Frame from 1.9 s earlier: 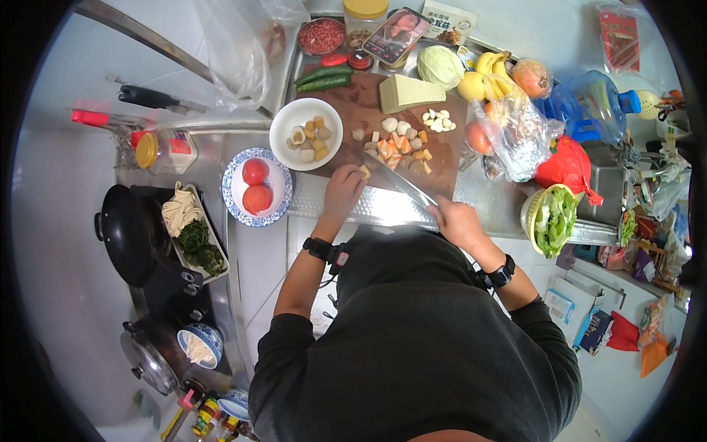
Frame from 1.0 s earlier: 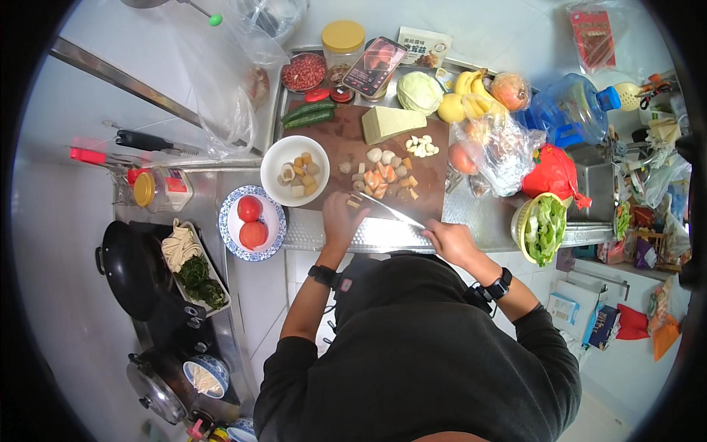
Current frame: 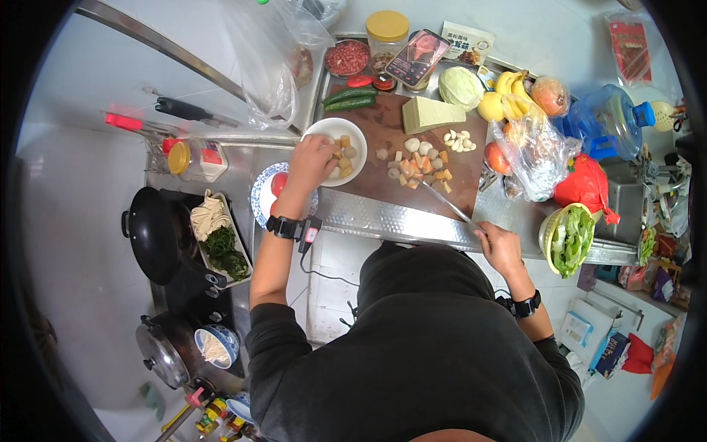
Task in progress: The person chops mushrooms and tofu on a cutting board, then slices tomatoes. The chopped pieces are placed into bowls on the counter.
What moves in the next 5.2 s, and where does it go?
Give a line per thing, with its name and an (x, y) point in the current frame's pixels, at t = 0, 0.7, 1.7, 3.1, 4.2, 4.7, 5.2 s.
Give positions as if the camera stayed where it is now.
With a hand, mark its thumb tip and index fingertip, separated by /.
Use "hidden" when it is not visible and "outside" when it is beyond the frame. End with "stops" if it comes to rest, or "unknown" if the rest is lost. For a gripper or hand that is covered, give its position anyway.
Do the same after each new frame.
steel cleaver: (453, 207) (446, 206) (418, 204) (446, 204) (444, 208) (440, 212) (444, 215)
left hand: (335, 161)/(336, 149) (380, 186)/(381, 184) (387, 200)/(377, 189) (350, 171)/(351, 159) (353, 174)/(360, 162) (381, 191)/(376, 176) (383, 191)/(381, 173)
right hand: (477, 232)/(479, 227) (470, 232)/(473, 229) (446, 222)/(450, 218) (467, 231)/(471, 231) (467, 234)/(470, 232) (463, 236)/(469, 234) (466, 239)/(472, 239)

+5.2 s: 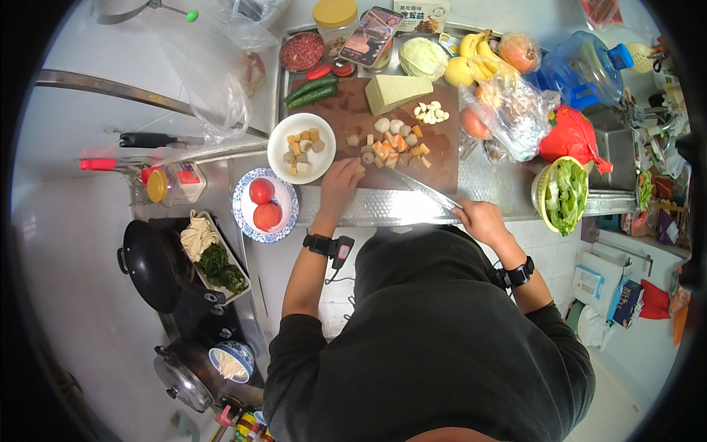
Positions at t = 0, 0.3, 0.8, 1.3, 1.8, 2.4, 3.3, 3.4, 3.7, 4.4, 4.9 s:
steel cleaver: (429, 191) (426, 190) (406, 184) (393, 187) (389, 189) (414, 193) (460, 173) (463, 175) (450, 189) (406, 212) (370, 190)
pile of chopped fish balls and crab sticks: (392, 146) (392, 146) (392, 146) (392, 146) (392, 146) (392, 146) (392, 146) (392, 146) (398, 149) (386, 168) (301, 140)
yellow fish tofu cube: (360, 169) (357, 171) (361, 167) (361, 170) (361, 172) (372, 180) hidden hidden hidden hidden hidden
left hand: (362, 178)/(356, 160) (365, 176)/(353, 164) (365, 180)/(357, 175) (365, 182)/(361, 179) (362, 185)/(358, 181) (367, 178)/(360, 166) (379, 176)/(368, 151) (386, 177)/(375, 149) (407, 179)/(395, 143) (402, 175)/(396, 157) (312, 150)/(294, 136)
right hand: (455, 212)/(462, 210) (454, 211)/(460, 209) (432, 204)/(437, 201) (433, 211)/(431, 205) (428, 211)/(425, 199) (453, 215)/(451, 206) (479, 198)/(481, 205) (481, 201)/(481, 209) (458, 215)/(454, 221) (413, 224)/(416, 227) (407, 211)/(409, 213)

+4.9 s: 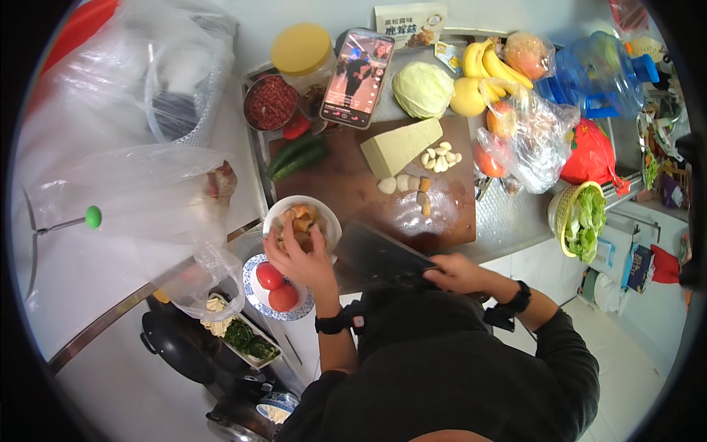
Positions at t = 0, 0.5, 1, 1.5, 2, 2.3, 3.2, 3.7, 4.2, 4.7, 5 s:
steel cleaver: (384, 256) (459, 208) (442, 203) (414, 249) (434, 220) (434, 208) (410, 206) (409, 215) (422, 217) stops
white bowl of fish balls and cubes: (302, 227) (302, 227) (302, 227) (302, 227) (302, 227) (302, 227) (220, 285) (214, 258) (218, 278) stops
large tofu block: (398, 147) (398, 147) (398, 147) (398, 147) (398, 147) (398, 147) (398, 147) (398, 147) (398, 147) (385, 136) (379, 136)
pile of chopped fish balls and crab sticks: (298, 224) (303, 233) (303, 233) (303, 233) (303, 233) (303, 233) (221, 286) (217, 258) (220, 280) stops
left hand: (314, 229)/(290, 221) (426, 207)/(407, 178) (428, 203)/(414, 180) (400, 232)/(392, 222) (299, 243)/(283, 234) (314, 265)/(324, 265) (236, 305)/(239, 304) (220, 285)/(226, 283) (324, 217)/(287, 187) (359, 140)/(359, 134) (358, 136)/(355, 139)
right hand: (427, 275)/(429, 273) (483, 250)/(490, 252) (461, 238)/(462, 238) (428, 274)/(430, 268) (467, 253)/(471, 245) (480, 243)/(465, 226) (463, 225)/(452, 209) (474, 252)/(473, 233) (483, 268)/(486, 252) (495, 252)/(497, 234) (452, 231)/(443, 216)

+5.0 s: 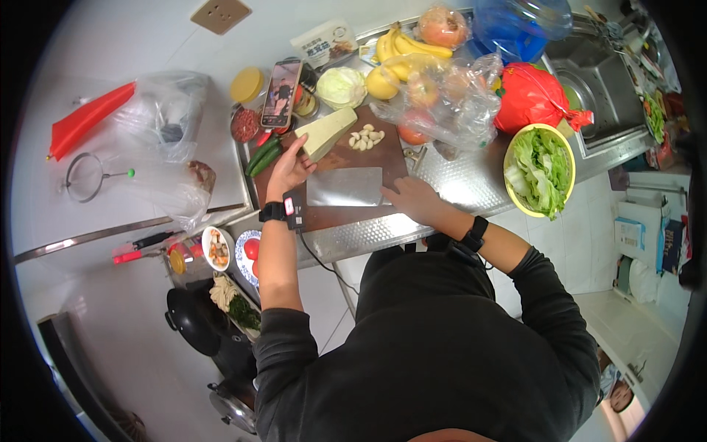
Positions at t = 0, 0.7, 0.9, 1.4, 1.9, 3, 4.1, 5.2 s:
steel cleaver: (349, 187) (413, 206) (419, 213) (391, 196) (333, 185) (332, 192) (402, 170) (389, 174)
large tofu block: (324, 133) (339, 128) (326, 134) (317, 189) (326, 197) (326, 193) (277, 202) (277, 202)
small tofu wedge: hidden hidden hidden hidden hidden hidden (317, 181) (341, 177)
left hand: (304, 135)/(309, 139) (325, 129)/(330, 128) (305, 141)/(320, 136) (315, 212)/(294, 186) (345, 228)/(297, 194) (331, 213)/(301, 189) (316, 175)/(317, 174) (343, 192)/(338, 163)
right hand: (397, 203)/(384, 190) (467, 257)/(457, 233) (459, 264)/(456, 244) (430, 235)/(437, 229) (389, 217)/(391, 211) (382, 212)/(382, 205) (440, 215)/(444, 213) (435, 213)/(441, 210)

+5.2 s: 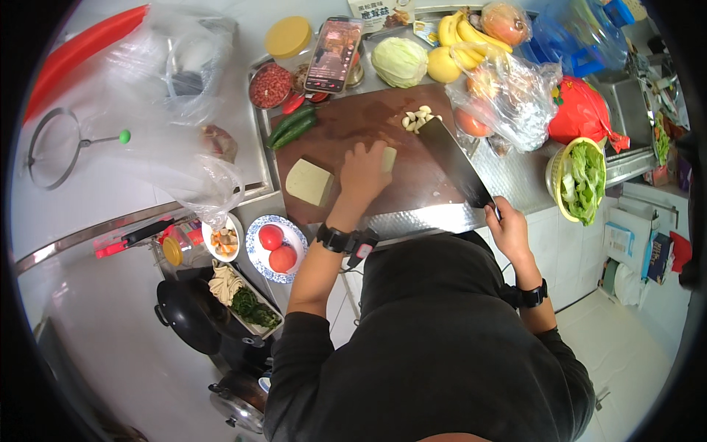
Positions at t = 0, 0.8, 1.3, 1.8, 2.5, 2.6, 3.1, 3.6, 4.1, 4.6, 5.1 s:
steel cleaver: (456, 165) (441, 168) (402, 195) (399, 194) (396, 196) (397, 198) (395, 197) (385, 188) (382, 187) (398, 192) (381, 179)
small tofu wedge: (384, 159) (381, 176) (380, 177) (380, 177) (378, 177) (378, 176) (379, 178) (380, 177) (379, 172) (387, 184) (377, 171)
left hand: (385, 176)/(382, 143) (396, 186)/(378, 170) (391, 196)/(387, 189) (389, 194)/(386, 187) (385, 195)/(384, 181) (387, 195)/(384, 183) (390, 198)/(385, 189) (387, 197)/(386, 190) (392, 196)/(385, 190) (389, 181)/(391, 173) (349, 176)/(336, 169)
right hand: (488, 209)/(492, 206) (474, 206)/(476, 199) (451, 230)/(450, 220) (452, 237)/(449, 225) (451, 241)/(448, 228) (452, 243)/(449, 229) (451, 239)/(448, 225) (439, 225)/(438, 215) (431, 216)/(429, 207) (432, 214)/(428, 205) (432, 220)/(433, 210)

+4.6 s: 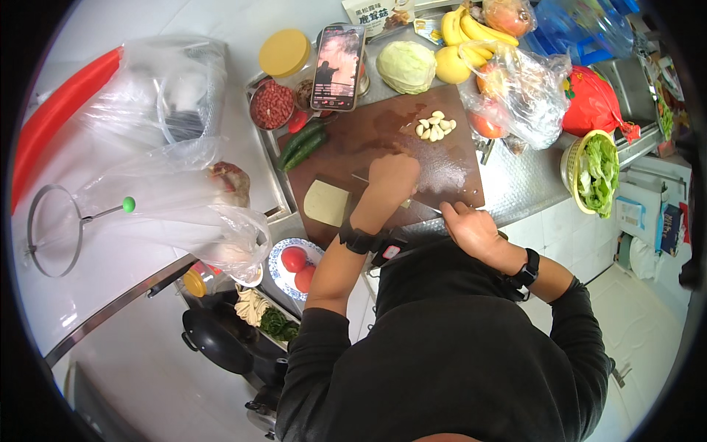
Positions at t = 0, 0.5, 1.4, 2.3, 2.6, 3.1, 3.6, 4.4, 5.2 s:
steel cleaver: (418, 202) (401, 194) (408, 211) (393, 197) (393, 196) (409, 206) (399, 205) (475, 159) (435, 171)
small tofu wedge: (405, 194) (400, 192) (396, 190) (397, 188) (397, 186) (406, 193) (406, 193) (404, 191) (395, 176)
left hand: (408, 191)/(408, 183) (372, 199)/(358, 196) (401, 208)/(402, 202) (403, 210)/(403, 207) (403, 208)/(403, 205) (401, 202)/(400, 186) (405, 175)/(409, 156) (395, 200)/(415, 176) (372, 164)/(376, 162)
right hand: (453, 221)/(449, 213) (456, 231)/(457, 221) (463, 249)/(463, 241) (442, 227)/(439, 218) (440, 226)/(438, 217) (443, 227)/(440, 218) (448, 225)/(443, 216) (508, 212)/(510, 203) (472, 200)/(476, 194)

